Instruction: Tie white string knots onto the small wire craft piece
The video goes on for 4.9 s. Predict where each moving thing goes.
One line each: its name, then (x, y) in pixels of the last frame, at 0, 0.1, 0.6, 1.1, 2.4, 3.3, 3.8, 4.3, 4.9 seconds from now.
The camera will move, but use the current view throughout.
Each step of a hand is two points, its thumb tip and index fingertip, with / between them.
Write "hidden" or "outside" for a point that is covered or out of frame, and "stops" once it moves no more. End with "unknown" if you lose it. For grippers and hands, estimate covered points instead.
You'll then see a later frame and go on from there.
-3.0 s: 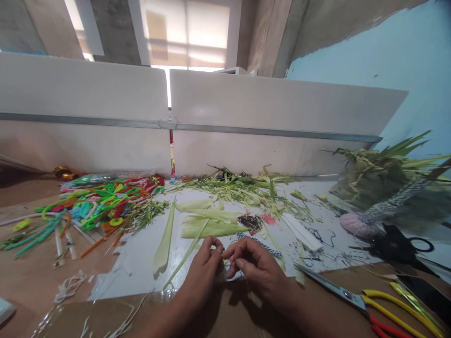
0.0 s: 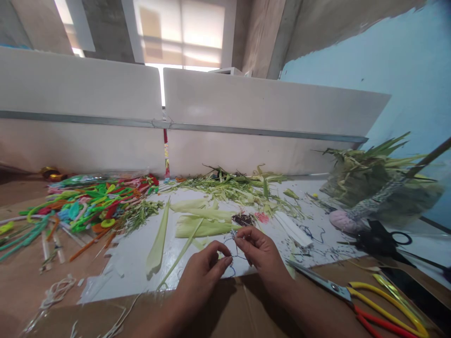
small thin wire craft piece: (233, 237) (234, 236) (232, 238) (232, 237) (237, 229) (227, 242) (230, 244) (228, 251) (234, 247)
left hand: (229, 257)/(229, 263) (228, 255)/(227, 263) (225, 256)/(224, 271) (230, 262)/(229, 260) (203, 227)/(199, 238) (227, 252)/(226, 262) (230, 255)/(228, 265) (228, 252)/(225, 263) (225, 250)/(221, 260)
right hand: (235, 237)/(236, 242) (235, 237)/(236, 242) (234, 239)/(235, 243) (234, 238)/(235, 242) (240, 230)/(239, 231) (232, 245)/(227, 243) (234, 245)/(234, 249) (232, 252)/(232, 255) (239, 249)/(239, 253)

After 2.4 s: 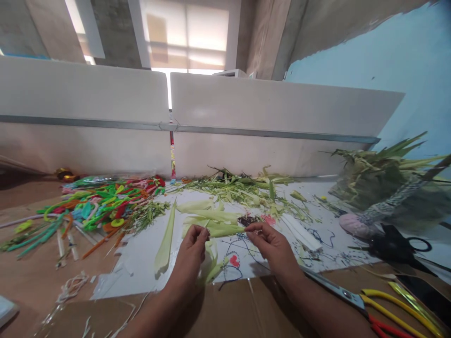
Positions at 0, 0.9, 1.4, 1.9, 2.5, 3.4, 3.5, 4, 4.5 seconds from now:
small thin wire craft piece: (244, 231) (234, 244) (237, 245) (235, 252) (241, 248) stops
left hand: (210, 227)/(206, 238) (235, 253)/(233, 264) (237, 256)/(235, 267) (235, 254)/(232, 264) (232, 251)/(229, 261) (215, 234)/(213, 244) (224, 239)/(220, 248) (232, 245)/(228, 256) (231, 249)/(225, 258)
right hand: (247, 232)/(246, 233) (239, 247)/(234, 245) (241, 246)/(241, 250) (240, 253)/(239, 257) (246, 251)/(246, 254) (249, 250)/(248, 251) (245, 253)/(245, 254) (244, 250)/(244, 253) (247, 248)/(246, 252)

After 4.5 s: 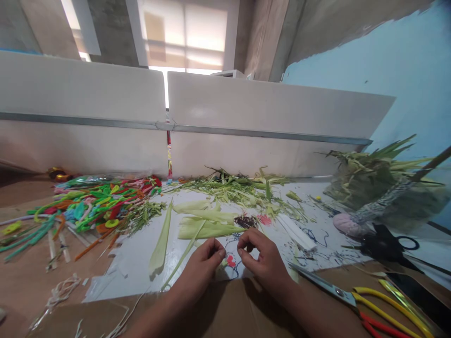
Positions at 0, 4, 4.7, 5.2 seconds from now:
small thin wire craft piece: (237, 249) hidden (242, 233) (239, 239)

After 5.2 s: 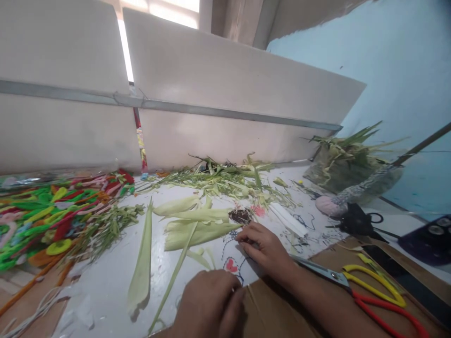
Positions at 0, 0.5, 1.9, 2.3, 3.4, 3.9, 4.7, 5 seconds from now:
small thin wire craft piece: (237, 240) (240, 240) (231, 262) (232, 272) (232, 269) (232, 263) stops
short white string: hidden hidden hidden (236, 280) (232, 276) (228, 267) stops
left hand: (238, 288)/(236, 305) (214, 255)/(214, 271) (217, 258)/(221, 268) (224, 268)/(223, 280) (230, 269)/(235, 274) (227, 262)/(227, 275) (228, 264)/(230, 275) (226, 265)/(230, 275)
right hand: (243, 241)/(237, 243) (244, 240)/(242, 243) (235, 257)/(235, 264) (235, 264)/(232, 269) (236, 268)/(233, 270) (236, 263)/(235, 265) (236, 263)/(234, 269) (236, 264)/(235, 270)

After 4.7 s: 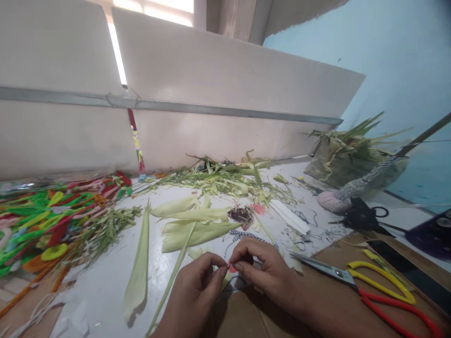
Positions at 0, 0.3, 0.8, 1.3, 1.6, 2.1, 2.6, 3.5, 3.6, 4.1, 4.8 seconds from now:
left hand: (226, 265)/(229, 276) (225, 266)/(229, 276) (225, 268)/(230, 278) (226, 271)/(231, 280) (226, 269)/(231, 280) (224, 267)/(228, 276) (224, 274)/(231, 283) (223, 267)/(226, 276) stops

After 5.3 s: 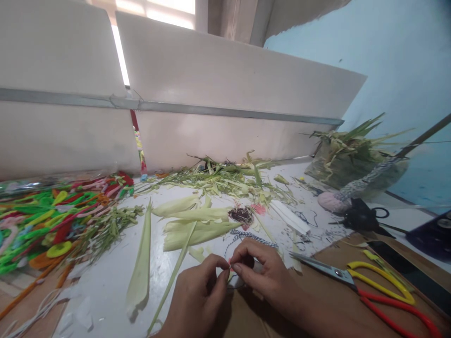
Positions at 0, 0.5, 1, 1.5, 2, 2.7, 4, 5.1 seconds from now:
small thin wire craft piece: (230, 266) (230, 265) (231, 266) (231, 267) (231, 268) (230, 271) (216, 261) (218, 259)
short white string: (230, 269) (229, 268) (230, 269) (230, 269) (230, 271) (229, 274) (213, 262) (217, 263)
left hand: (224, 271)/(229, 275) (225, 267)/(228, 275) (226, 268)/(229, 275) (225, 268)/(228, 275) (225, 268)/(229, 276) (226, 270)/(226, 279) (213, 255)/(209, 257) (216, 254)/(218, 264)
right hand: (236, 267)/(234, 271) (236, 265)/(234, 270) (237, 264)/(238, 268) (236, 266)/(234, 270) (239, 268)/(237, 275) (240, 270)/(238, 280) (226, 263)/(225, 273) (217, 265)/(221, 267)

